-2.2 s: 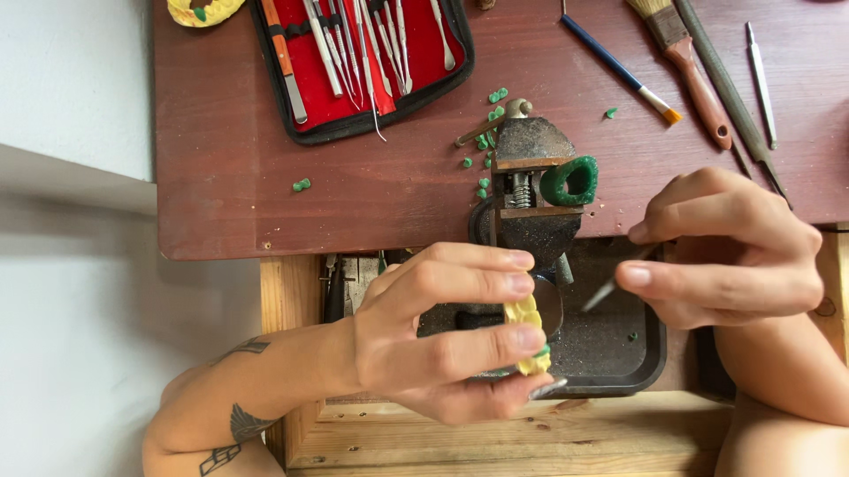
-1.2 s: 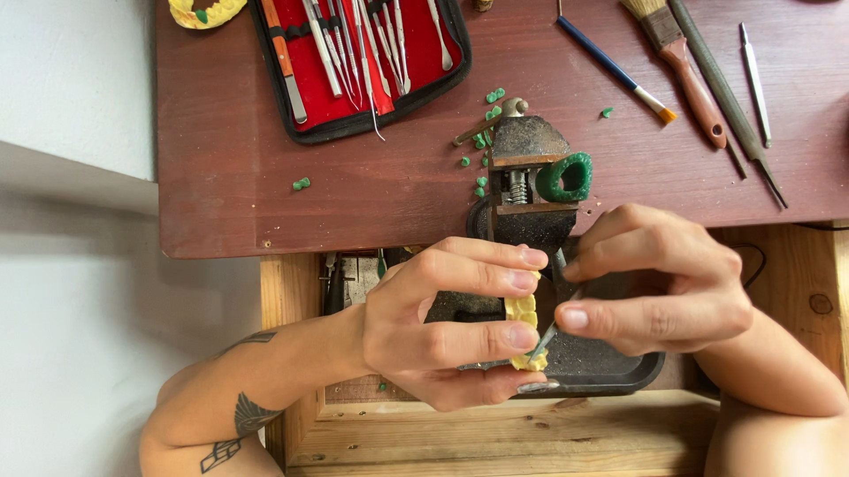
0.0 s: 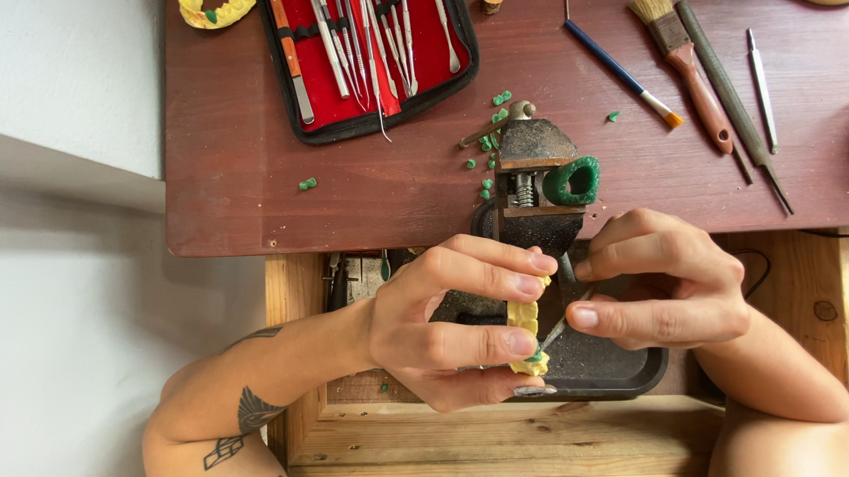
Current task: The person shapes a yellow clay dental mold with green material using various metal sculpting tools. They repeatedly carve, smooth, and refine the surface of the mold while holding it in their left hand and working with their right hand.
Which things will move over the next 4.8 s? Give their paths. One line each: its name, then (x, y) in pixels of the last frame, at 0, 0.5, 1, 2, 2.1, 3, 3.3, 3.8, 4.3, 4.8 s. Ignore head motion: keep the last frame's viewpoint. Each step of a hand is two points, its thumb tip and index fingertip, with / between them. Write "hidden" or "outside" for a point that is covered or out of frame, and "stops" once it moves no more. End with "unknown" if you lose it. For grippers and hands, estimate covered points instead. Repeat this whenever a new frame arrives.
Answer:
yellow dental mold: (524, 314) (526, 306) (532, 292) stops
slim metal needle file: (589, 293) (629, 304) (631, 267) (641, 274) (655, 263) (637, 266) (635, 262) (634, 279) (677, 263) (637, 272)
green wax tooth cap: (537, 341) (542, 327) (545, 314) stops
right hand: (602, 320)/(576, 314) (657, 307)/(615, 317) (637, 277)/(597, 275) (628, 286)/(589, 278) (648, 267)/(613, 256) (634, 274)/(598, 270) (624, 276)/(592, 271) (619, 291)/(579, 282) (647, 287)/(628, 277) (627, 278)/(599, 282)

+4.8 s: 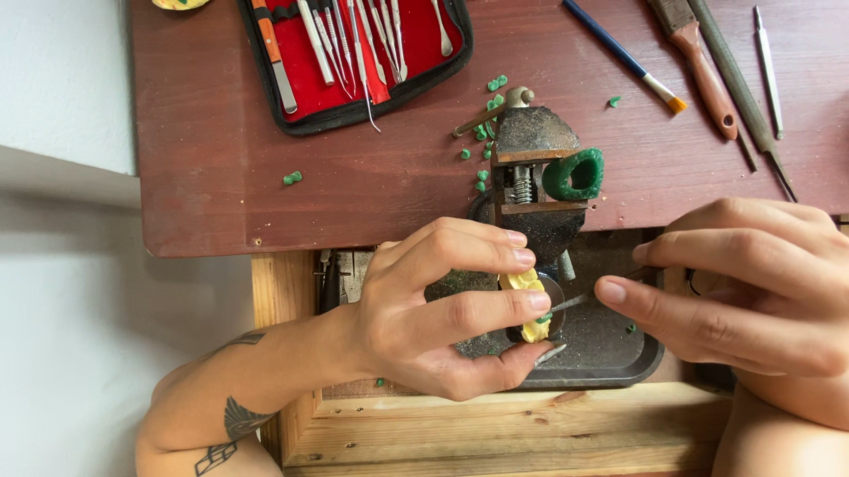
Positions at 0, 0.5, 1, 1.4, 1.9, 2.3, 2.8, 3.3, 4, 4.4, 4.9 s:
yellow dental mold: (525, 294) (526, 293) (523, 292) (523, 290) (523, 294) (525, 295) (524, 295) (526, 294) (528, 299) (529, 340) (527, 324)
slim metal needle file: (642, 274) (633, 289) (665, 277) (628, 266) (614, 272) (609, 282) (617, 268) (613, 268) (680, 283) (692, 255) (692, 241)
green wax tooth cap: (543, 318) (542, 317) (540, 313) (538, 312) (538, 318) (538, 319) (537, 317) (539, 317) (542, 323) (553, 305) (566, 290)
left hand: (553, 337)/(541, 303) (551, 333)/(538, 305) (550, 326)/(536, 300) (547, 330)/(533, 298) (544, 334)/(530, 303) (544, 333)/(535, 305) (543, 334)/(533, 301) (545, 332)/(536, 303) (548, 337)/(538, 311) (494, 317)/(549, 284) (521, 313)/(574, 266)
right hand: (631, 280)/(602, 285) (641, 301)/(589, 294) (655, 322)/(626, 289) (622, 274)/(602, 280) (605, 277)/(591, 282) (617, 293)/(576, 295) (617, 277)/(595, 279) (609, 278)/(589, 280) (682, 314)/(649, 296) (676, 281)/(673, 265) (670, 253)/(665, 246)

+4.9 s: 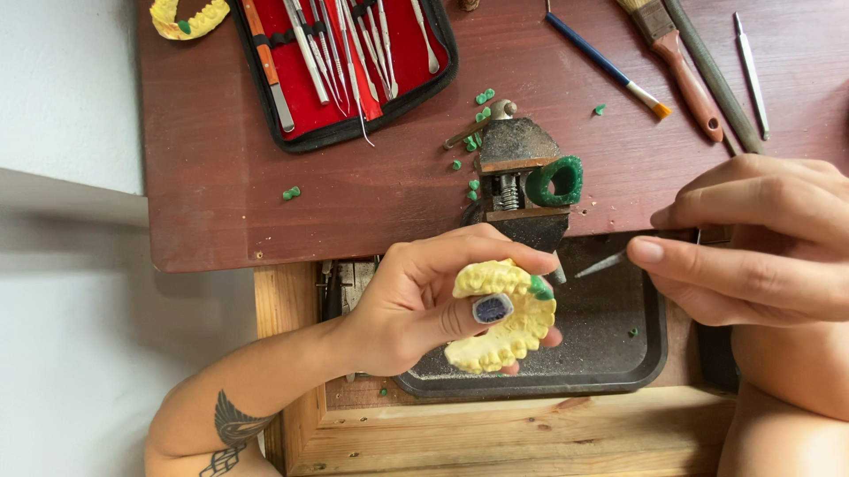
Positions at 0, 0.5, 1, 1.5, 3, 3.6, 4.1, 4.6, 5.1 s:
yellow dental mold: (504, 321) (496, 334) (494, 336) (490, 330) (497, 325) (496, 327) (495, 331) stops
slim metal needle file: (663, 238) (629, 258) (613, 269) (598, 267) (626, 262) (620, 264) (639, 263) (605, 265) (601, 271)
green wax tooth cap: (540, 288) (539, 312) (538, 319) (533, 314) (533, 299) (532, 307) (531, 311) hidden hidden
left hand: (496, 310)/(550, 265) (492, 325)/(550, 275) (484, 333)/(518, 279) (491, 321)/(515, 271) (503, 313)/(510, 264) (503, 311)/(509, 268) (501, 319)/(510, 270) (506, 320)/(513, 273) (507, 315)/(513, 273)
right hand: (645, 251)/(638, 243) (639, 265)/(601, 280) (638, 276)/(594, 288) (624, 277)/(578, 286) (601, 277)/(590, 283) (602, 280)/(582, 288) (620, 282)/(605, 284) (607, 279)/(575, 279) (597, 282)/(570, 284)

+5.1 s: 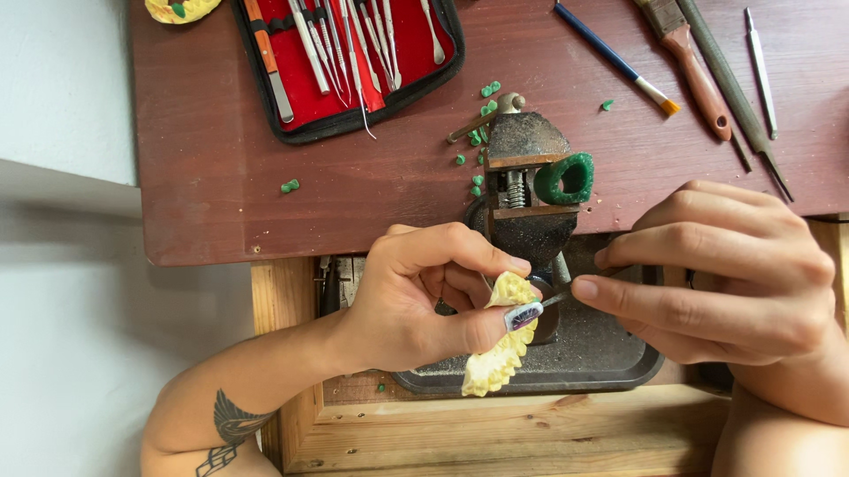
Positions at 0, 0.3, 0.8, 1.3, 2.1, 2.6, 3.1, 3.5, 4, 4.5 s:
slim metal needle file: (613, 272) (617, 264) (619, 267) (644, 274) (637, 273) (645, 272) (640, 272) (623, 269) (644, 263) (620, 272)
left hand: (513, 315)/(520, 272) (510, 319)/(518, 271) (509, 318)/(516, 269) (506, 319)/(514, 270) (506, 318)/(516, 269) (506, 318)/(512, 266) (504, 333)/(521, 271) stops
right hand: (609, 283)/(580, 284) (616, 280)/(583, 277) (615, 283)/(588, 279) (618, 287)/(606, 287) (636, 289)/(592, 288) (645, 282)/(598, 286) (638, 297)/(608, 285) (625, 291)/(585, 280) (654, 278)/(619, 271) (618, 283)/(587, 285)

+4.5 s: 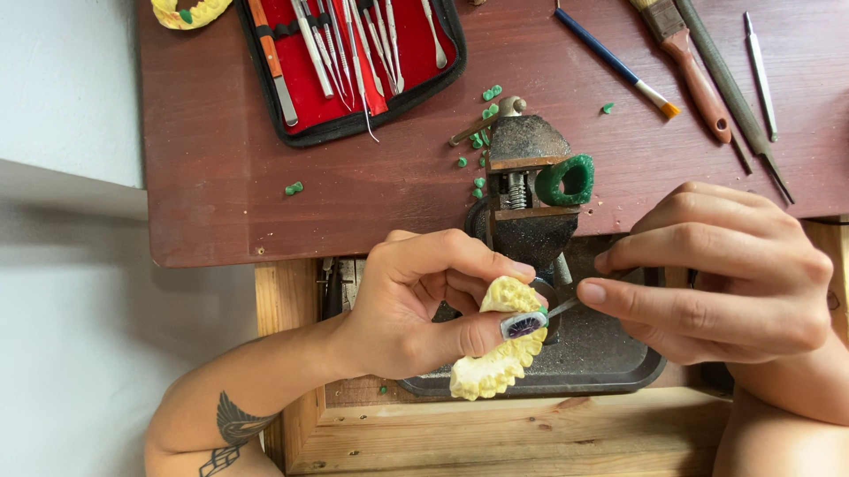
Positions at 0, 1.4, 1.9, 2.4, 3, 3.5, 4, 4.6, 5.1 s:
yellow dental mold: (500, 342) (497, 341) (501, 349) (520, 336) (520, 333) (542, 303) (537, 281) (536, 296) (553, 310)
slim metal needle file: (618, 273) (627, 267) (623, 283) (656, 304) (689, 292) (742, 356) (682, 345) (704, 367) (732, 360)
green wax tooth cap: (544, 314) (544, 323) (549, 336) (565, 310) (557, 310) (555, 345) (524, 327) (536, 338) (558, 358)
left hand: (509, 330)/(524, 271) (507, 336)/(528, 273) (513, 344)/(537, 284) (513, 333)/(534, 284) (499, 326)/(518, 292) (544, 372)/(525, 329) (526, 351)/(511, 312) (506, 380)/(512, 311) (520, 362)/(525, 352)
right hand: (617, 284)/(586, 286) (634, 291)/(600, 280) (630, 302)/(592, 295) (558, 351)/(563, 278) (609, 316)/(552, 284) (579, 323)/(575, 293) (565, 308)/(559, 289) (570, 314)/(560, 292) (595, 322)/(576, 301)

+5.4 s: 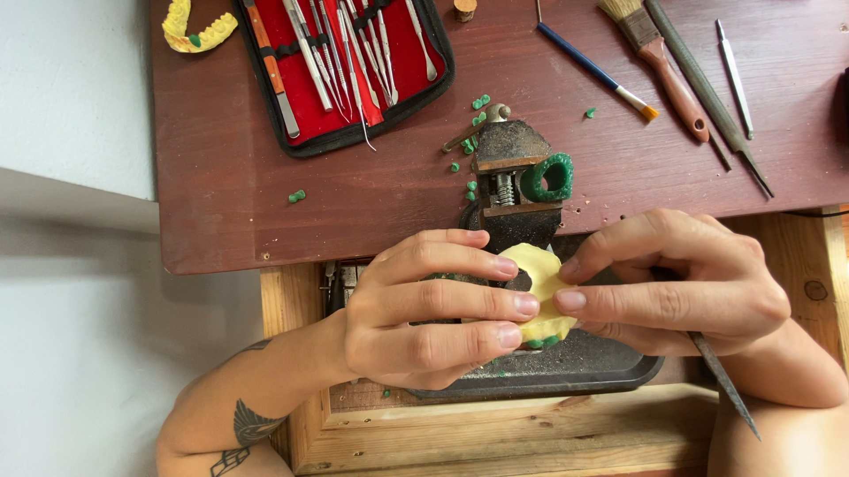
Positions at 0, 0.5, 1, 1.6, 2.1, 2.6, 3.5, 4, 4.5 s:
yellow dental mold: (536, 294) (538, 309) (537, 331) (534, 292) (524, 286) (533, 283) (523, 287) (535, 284) (521, 274)
slim metal needle file: (700, 344) (698, 346) (678, 337) (700, 294) (708, 293) (708, 287) (687, 265) (689, 270) (733, 95)
green wax tooth cap: (541, 342) (542, 348) (556, 360) (568, 321) (567, 303) (570, 305) (559, 300) hidden hidden
left hand: (505, 345)/(508, 335) (510, 352)/(508, 337) (525, 392)/(531, 322) (529, 332)/(520, 305) (523, 316)/(509, 299) (543, 334)/(522, 301) (531, 312)/(520, 311) (529, 332)/(514, 302) (526, 330)/(500, 287)
right hand: (581, 306)/(560, 292) (579, 319)/(557, 296) (576, 304)/(544, 287) (555, 340)/(556, 302) (558, 325)/(550, 298) (565, 319)/(560, 300) (554, 312)/(541, 300) (555, 324)/(545, 293) (628, 144)/(638, 132)

